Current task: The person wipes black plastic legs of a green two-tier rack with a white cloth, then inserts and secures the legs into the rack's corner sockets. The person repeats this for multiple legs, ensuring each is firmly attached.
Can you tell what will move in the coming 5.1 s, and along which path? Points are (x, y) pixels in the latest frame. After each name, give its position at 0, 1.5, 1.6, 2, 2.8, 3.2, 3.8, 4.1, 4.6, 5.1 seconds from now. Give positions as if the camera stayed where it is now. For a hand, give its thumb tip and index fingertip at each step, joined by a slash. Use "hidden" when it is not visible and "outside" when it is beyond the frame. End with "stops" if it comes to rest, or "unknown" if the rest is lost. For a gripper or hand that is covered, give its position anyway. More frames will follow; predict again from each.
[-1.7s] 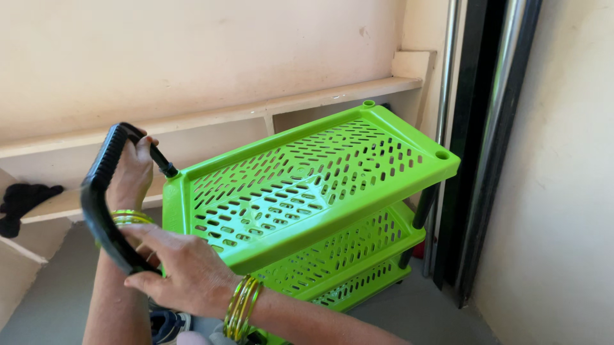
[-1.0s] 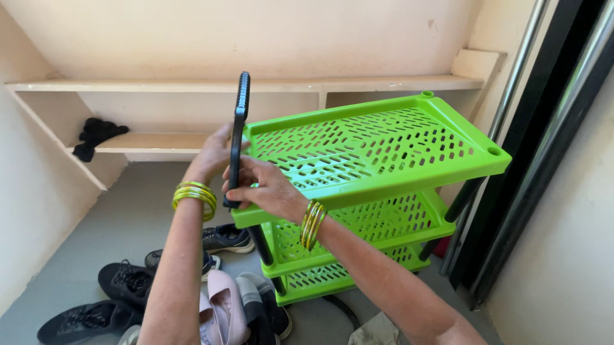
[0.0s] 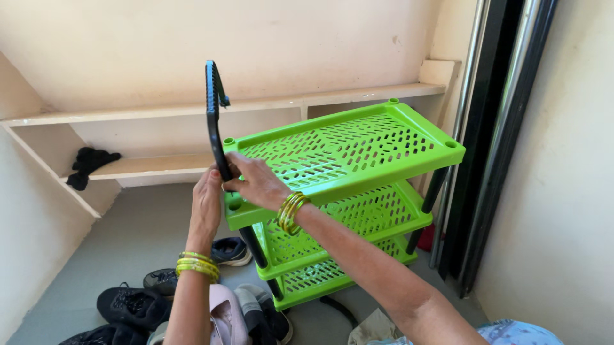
black U-shaped plastic handle: (212, 99) (194, 119) (193, 118) (195, 118) (190, 114) (194, 110) (201, 111) (205, 111) (194, 115) (194, 112)
left hand: (215, 173)/(229, 163) (232, 190)/(227, 174) (231, 189)/(227, 173) (233, 189)/(228, 175) (228, 179)/(230, 180) (227, 178)/(226, 180) (232, 177)/(232, 179) (233, 181)/(236, 183) (228, 181)/(233, 189) (224, 180)/(231, 187)
right hand: (226, 186)/(225, 166) (217, 129)/(223, 127) (219, 130)/(226, 128) (217, 131)/(222, 128) (204, 134)/(218, 125) (206, 128)/(217, 129) (200, 126)/(214, 129) (198, 117)/(201, 119) (198, 113)/(201, 117) (196, 112)/(204, 115)

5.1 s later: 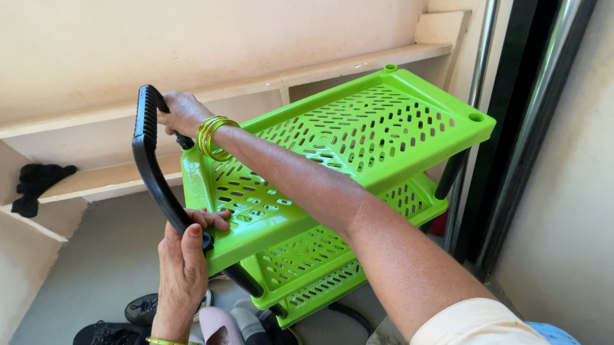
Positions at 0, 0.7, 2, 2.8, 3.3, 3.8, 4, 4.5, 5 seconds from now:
black U-shaped plastic handle: (145, 122) (157, 116) (150, 118) (143, 117) (154, 110) (143, 113) (144, 117) (139, 115) (138, 117)
left hand: (193, 222)/(205, 223) (205, 218)/(214, 211) (180, 186)/(182, 190) (180, 188)/(187, 189) (185, 183)/(186, 180) (177, 184)/(182, 186) (167, 188)/(173, 189) (175, 193)/(179, 191) (179, 193)/(181, 194)
right hand: (152, 116)/(165, 119) (168, 117)/(168, 120) (163, 114)/(168, 118) (161, 111)/(170, 112) (163, 107)/(169, 110) (161, 119)/(168, 109) (182, 113)/(192, 110) (159, 111)/(168, 107) (158, 117)/(167, 115)

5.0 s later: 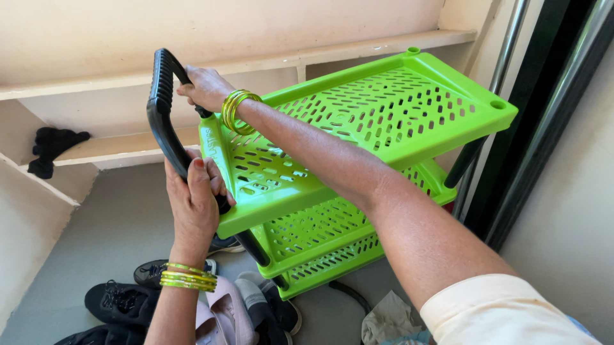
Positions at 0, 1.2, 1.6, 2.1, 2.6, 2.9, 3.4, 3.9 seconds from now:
black U-shaped plastic handle: (160, 86) (172, 80) (175, 79) (171, 85) (158, 93) (160, 90) (157, 86) (184, 85)
left hand: (199, 160)/(200, 162) (211, 166)/(213, 155) (208, 170)/(214, 169) (210, 168)/(218, 169) (206, 169)/(222, 184) (211, 172)/(225, 186) (221, 179)/(231, 174) (229, 183)/(219, 164)
right hand: (178, 90)/(186, 88) (187, 86)/(186, 84) (198, 96)/(196, 84) (189, 103)/(186, 88) (188, 107)/(186, 94) (190, 105)/(187, 92) (191, 102)/(186, 90) (199, 108)/(190, 87)

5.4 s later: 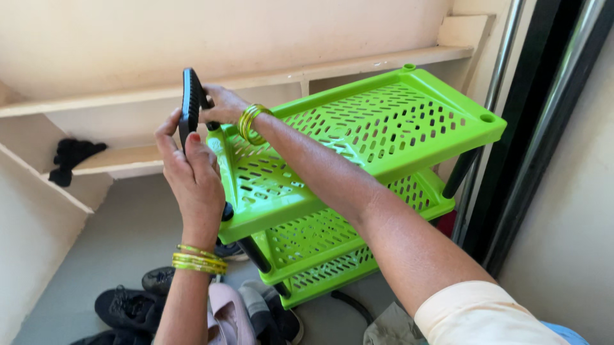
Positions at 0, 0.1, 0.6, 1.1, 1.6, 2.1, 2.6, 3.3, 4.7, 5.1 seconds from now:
black U-shaped plastic handle: (189, 103) (189, 109) (193, 111) (186, 120) (189, 125) (190, 111) (197, 116) (187, 114) (186, 102) (193, 104)
left hand: (193, 137)/(183, 116) (194, 136)/(182, 116) (194, 140)/(195, 142) (192, 144)/(193, 143) (198, 148)/(193, 147) (214, 160)/(217, 161) (214, 164)/(218, 167) (234, 209)/(227, 194) (221, 208)/(223, 193) (214, 209)/(202, 186)
right hand: (196, 119)/(194, 101) (194, 122)/(194, 99) (127, 54)/(100, 25) (118, 104)/(102, 80) (110, 134)/(101, 111) (114, 202)/(70, 151) (113, 199)/(77, 146) (219, 113)/(220, 91) (205, 114)/(205, 100) (227, 184)/(211, 151)

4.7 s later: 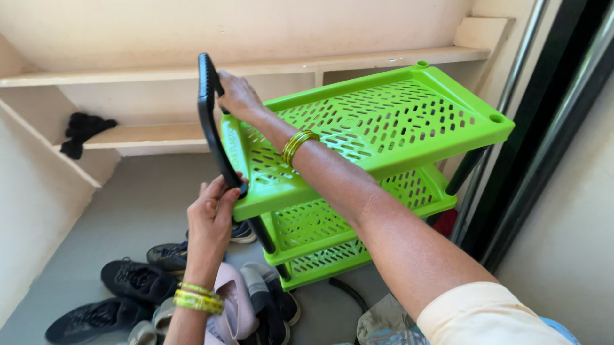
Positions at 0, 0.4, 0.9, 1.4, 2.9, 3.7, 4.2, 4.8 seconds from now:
black U-shaped plastic handle: (205, 86) (212, 88) (218, 98) (215, 101) (206, 91) (199, 95) (197, 101) (200, 103)
left hand: (234, 193)/(237, 178) (227, 193)/(217, 170) (222, 189)/(235, 170) (249, 177)/(242, 165) (242, 184)/(241, 170) (229, 180)/(226, 159) (215, 94)/(189, 68) (208, 95)/(214, 112)
right hand: (221, 100)/(221, 86) (241, 169)/(227, 136) (245, 199)/(247, 182) (244, 112)/(248, 87) (230, 113)/(229, 103) (218, 110)/(224, 105) (218, 117)/(218, 108) (173, 1)/outside

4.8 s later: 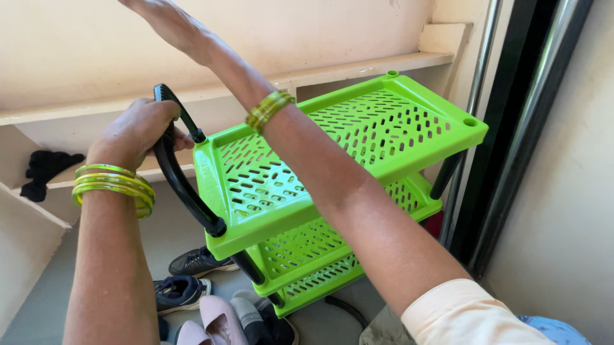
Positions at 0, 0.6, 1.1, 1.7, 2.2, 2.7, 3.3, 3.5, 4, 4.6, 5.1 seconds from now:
black U-shaped plastic handle: (163, 120) (164, 125) (169, 120) (172, 121) (173, 127) (181, 117) (173, 119) (172, 118) (161, 122) (175, 115) (178, 110)
left hand: (172, 111)/(180, 129) (173, 107)/(183, 126) (171, 104)/(181, 122) (152, 92)/(169, 115) (215, 215)/(220, 193) (180, 226)/(191, 192) (201, 192)/(194, 169) (201, 193)/(201, 182) (192, 197)/(190, 185) (227, 223)/(225, 194) (225, 218)/(225, 201)
right hand: (127, 12)/(107, 5) (104, 68)/(82, 59) (100, 59)/(80, 50) (221, 190)/(213, 169) (222, 228)/(222, 209) (216, 213)/(211, 193) (215, 225)/(217, 210) (208, 228)/(215, 209) (216, 190)/(208, 180) (194, 136)/(198, 129) (194, 137)/(202, 128)

